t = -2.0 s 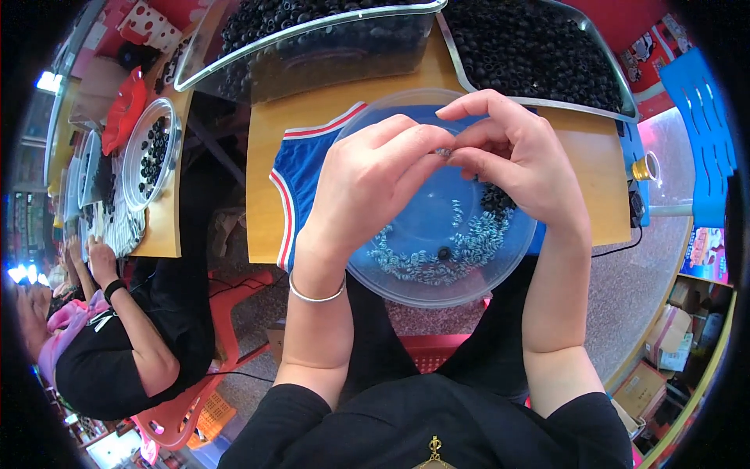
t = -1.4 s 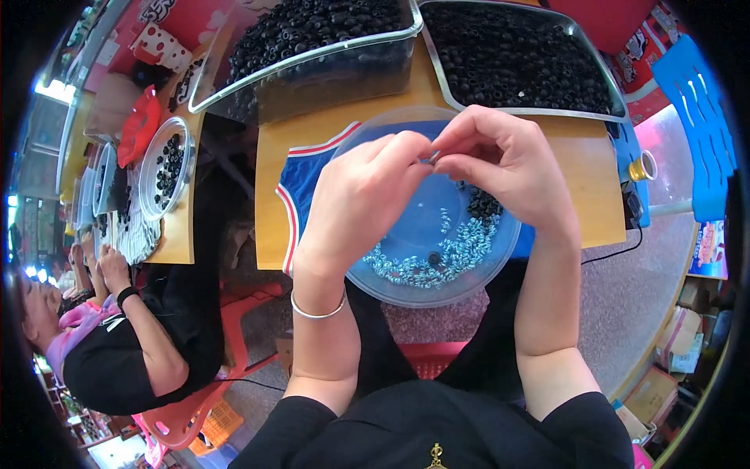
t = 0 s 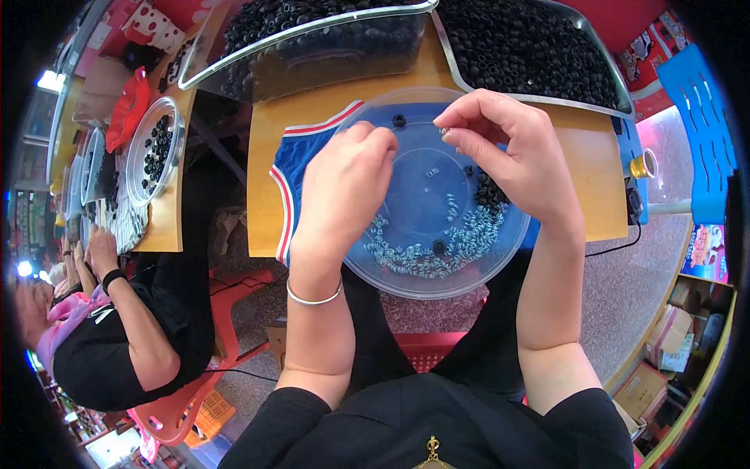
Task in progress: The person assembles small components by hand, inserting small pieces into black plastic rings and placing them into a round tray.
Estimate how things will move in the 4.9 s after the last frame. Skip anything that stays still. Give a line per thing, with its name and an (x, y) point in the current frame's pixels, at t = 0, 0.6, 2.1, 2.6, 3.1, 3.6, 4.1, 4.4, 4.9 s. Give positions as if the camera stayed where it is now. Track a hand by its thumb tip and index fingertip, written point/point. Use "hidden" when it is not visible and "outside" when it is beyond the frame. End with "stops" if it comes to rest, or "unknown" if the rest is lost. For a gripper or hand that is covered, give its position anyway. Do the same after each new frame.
black plastic ring: hidden hidden (416, 145) (391, 126) (407, 128) (414, 137) (415, 143) (415, 145) (415, 139)
small metal spring: (444, 131) (445, 134) (417, 145) (412, 136) (407, 128) hidden hidden hidden hidden
small black plastic plunger: hidden hidden hidden hidden (453, 120) (421, 144) (422, 152) (422, 156) (421, 147)
left hand: (396, 155)/(392, 150) (360, 194)/(361, 156) (399, 141)/(412, 122) (376, 121)/(386, 102) (389, 127)/(410, 99) (401, 136)/(411, 115) (402, 135)/(414, 120) (401, 136)/(413, 123) (398, 129)/(409, 116)
right hand: (457, 133)/(451, 121) (455, 135)/(455, 123) (449, 148)/(457, 133) (479, 161)/(479, 158) (462, 126)/(456, 111) (436, 151)/(437, 137) (435, 161)/(437, 149) (434, 161)/(438, 144) (432, 153)/(440, 141)

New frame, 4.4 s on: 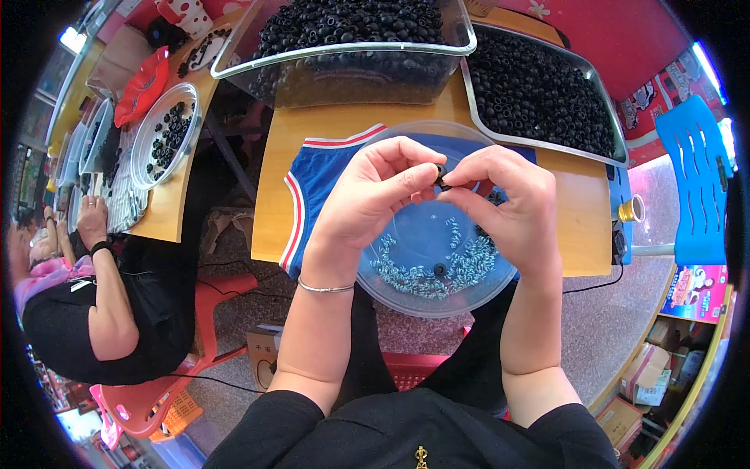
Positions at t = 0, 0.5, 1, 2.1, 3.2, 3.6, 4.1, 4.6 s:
black plastic ring: (439, 175) (441, 169) (440, 173) (416, 163) (392, 175) (395, 173) (400, 171) (405, 168)
black plastic ring: hidden hidden hidden hidden hidden (421, 156) (439, 164) (422, 145)
left hand: (430, 165)/(440, 154) (427, 158)/(437, 147) (431, 165)/(437, 151) (414, 162)/(425, 141) (430, 171)/(431, 165) (409, 146)/(423, 136) (426, 155)/(430, 150) (408, 133)/(422, 124)
right hand: (453, 190)/(460, 176) (453, 184)/(463, 174) (452, 189)/(449, 160) (454, 211)/(457, 183) (462, 215)/(462, 210) (460, 193)/(458, 183) (456, 174)/(462, 162) (471, 176)/(475, 140)

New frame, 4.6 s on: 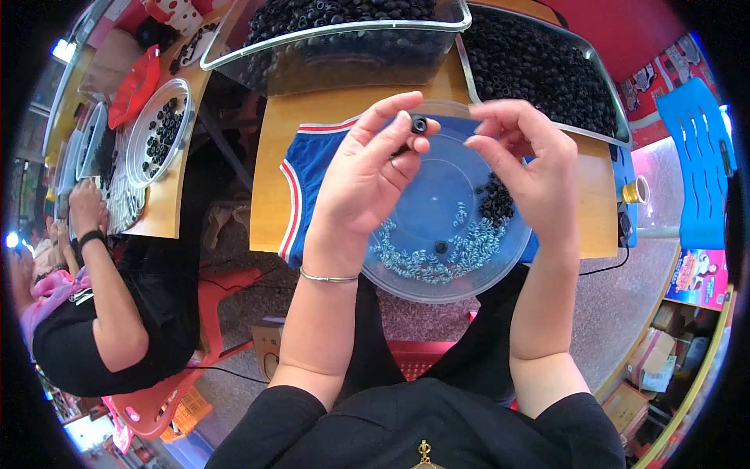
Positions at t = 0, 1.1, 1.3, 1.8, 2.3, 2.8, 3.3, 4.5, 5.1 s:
black plastic ring: (402, 149) hidden hidden hidden hidden hidden hidden (401, 173) hidden
black plastic ring: (418, 124) (429, 133) (434, 137) (438, 146) (442, 153) (434, 153) (434, 143) (438, 185) hidden
small black plastic plunger: hidden hidden (451, 147) (449, 151) (449, 164) (446, 161) (444, 151) hidden hidden
left hand: (403, 112)/(418, 103) (412, 127)/(424, 110) (415, 132)/(428, 117) (425, 141)/(432, 126) (430, 143)/(438, 125) (425, 143)/(427, 127) (421, 133)/(420, 129) (431, 179)/(434, 133) outside
right hand: (471, 155)/(473, 118) (467, 140)/(459, 117) (453, 149)/(455, 131) (442, 167)/(462, 147) (435, 173)/(448, 143) (433, 176)/(447, 144) (440, 160)/(458, 139) (428, 209)/(443, 174) (490, 144)/(488, 119)

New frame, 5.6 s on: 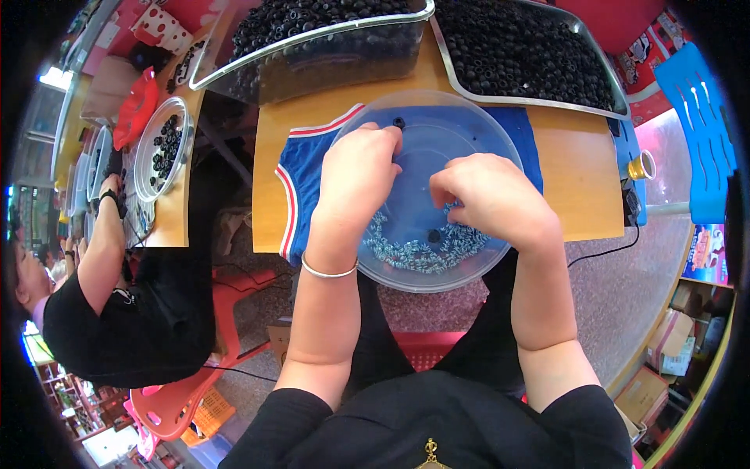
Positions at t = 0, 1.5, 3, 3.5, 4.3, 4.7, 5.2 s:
black plastic ring: hidden hidden (404, 137) (405, 141) (378, 125) (390, 130) (403, 141)
small metal spring: hidden (447, 160) (435, 134) (412, 140) (382, 125) (393, 130) hidden
left hand: (396, 164)/(394, 147) (450, 166)/(440, 153) (397, 133)/(416, 117) (388, 135)/(399, 120) (366, 120)/(383, 104) (377, 123)/(395, 110) (390, 132)/(399, 121)
right hand: (461, 205)/(454, 195) (451, 145)/(457, 140) (448, 133)/(446, 108) (423, 143)/(418, 116) (494, 173)/(488, 169) (483, 155)/(480, 149) (428, 147)/(427, 130)

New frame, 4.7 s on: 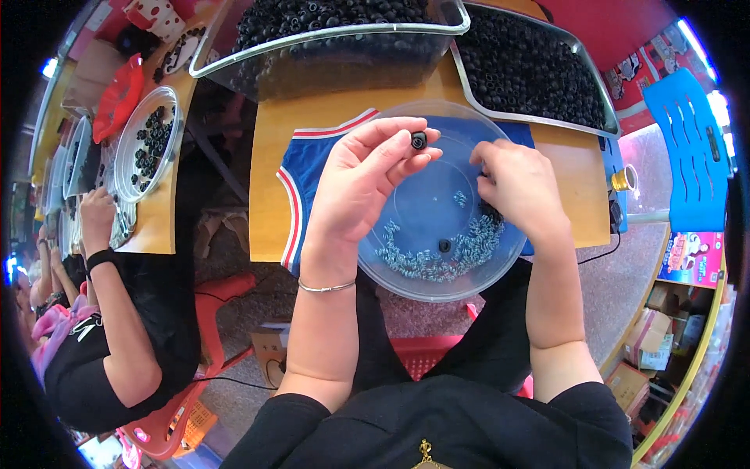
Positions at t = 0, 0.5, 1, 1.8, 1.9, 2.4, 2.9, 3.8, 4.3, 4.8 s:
black plastic ring: (418, 140) (432, 153) (435, 160) (392, 138) (392, 142) (391, 165) hidden hidden hidden hidden
black plastic ring: (414, 131) (414, 131) (414, 131) hidden hidden hidden (428, 145) (439, 164) (426, 148) (427, 145)
left hand: (404, 131)/(420, 119) (418, 142)/(425, 131) (423, 147)/(430, 142) (378, 119)/(397, 113) (374, 116)/(395, 114) (431, 144)/(428, 140) (424, 142)/(433, 129) (429, 154)/(441, 140) (424, 143)/(429, 131) (422, 140)/(435, 127)
right hand: (490, 167)/(487, 161) (455, 160)/(456, 143) (450, 174)/(450, 153) (440, 140)/(424, 123) (433, 140)/(417, 128) (437, 162)/(435, 130) (459, 195)/(461, 188) (453, 166)/(460, 151) (491, 196)/(491, 183) (498, 196)/(491, 186)

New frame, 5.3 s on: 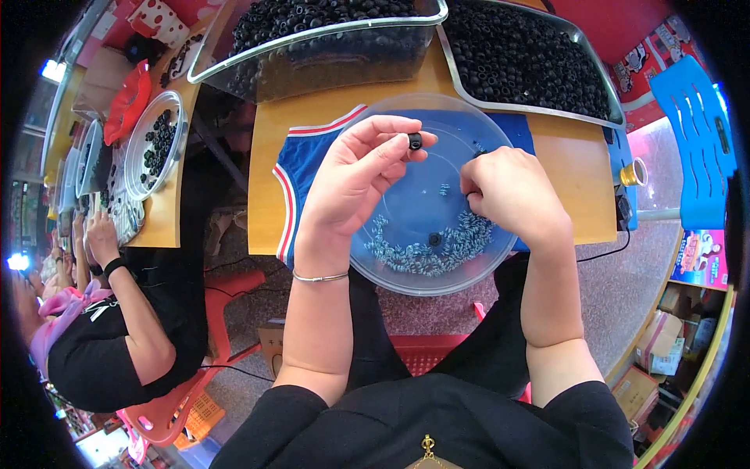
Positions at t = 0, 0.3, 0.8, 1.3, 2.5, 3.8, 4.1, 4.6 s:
black plastic ring: hidden hidden hidden (391, 162) hidden (374, 153) (373, 156) hidden
black plastic ring: (415, 141) (415, 140) (403, 128) (412, 133) (422, 142) (377, 138) (376, 141) hidden
black plastic ring: (435, 239) (435, 239) (435, 239) (435, 239) (435, 239) (435, 239) (433, 238) (423, 152)
small black plastic plunger: hidden hidden hidden (451, 134) (434, 143) hidden hidden hidden
left hand: (405, 136)/(417, 121) (402, 136)/(414, 122) (383, 123)/(403, 111) (392, 124)/(408, 116) (408, 133)/(420, 130) (362, 108)/(393, 114) (362, 106)/(392, 121) (407, 132)/(431, 133)
right hand: (484, 192)/(480, 186) (486, 179)/(480, 172) (456, 128)/(452, 117) (441, 146)/(434, 118) (433, 151)/(442, 132) (461, 192)/(456, 184) (447, 233)/(440, 220) (442, 153)/(434, 129)

